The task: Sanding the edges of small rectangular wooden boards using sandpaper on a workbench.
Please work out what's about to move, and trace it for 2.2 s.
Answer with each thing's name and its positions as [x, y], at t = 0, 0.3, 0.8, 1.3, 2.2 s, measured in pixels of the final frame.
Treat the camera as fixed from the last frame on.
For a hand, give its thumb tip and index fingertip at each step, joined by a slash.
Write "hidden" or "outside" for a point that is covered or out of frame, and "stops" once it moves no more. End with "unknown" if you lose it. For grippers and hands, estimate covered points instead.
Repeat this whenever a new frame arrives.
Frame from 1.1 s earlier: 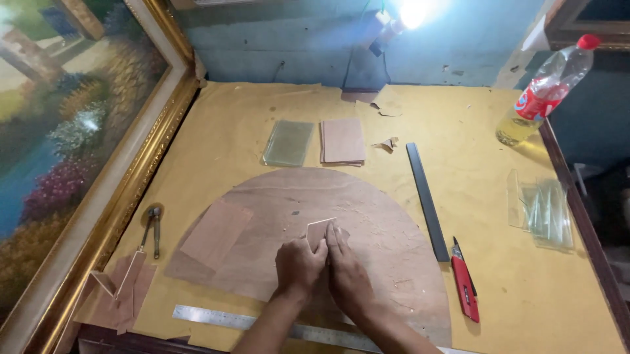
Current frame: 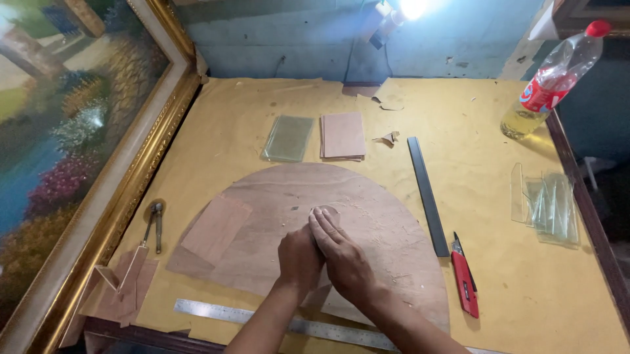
small rectangular wooden board: [320, 258] [309, 242] [296, 220] [275, 220] [286, 245]
small folded sandpaper piece: [329, 214] [330, 230] [360, 253] [331, 244] [340, 227]
left hand: [320, 235]/[319, 234] [311, 230]/[304, 251] [288, 224]/[290, 214] [253, 221]/[264, 222] [262, 252]/[272, 240]
right hand: [327, 243]/[311, 218] [341, 243]/[326, 213] [368, 277]/[357, 241] [336, 267]/[331, 235] [346, 246]/[343, 218]

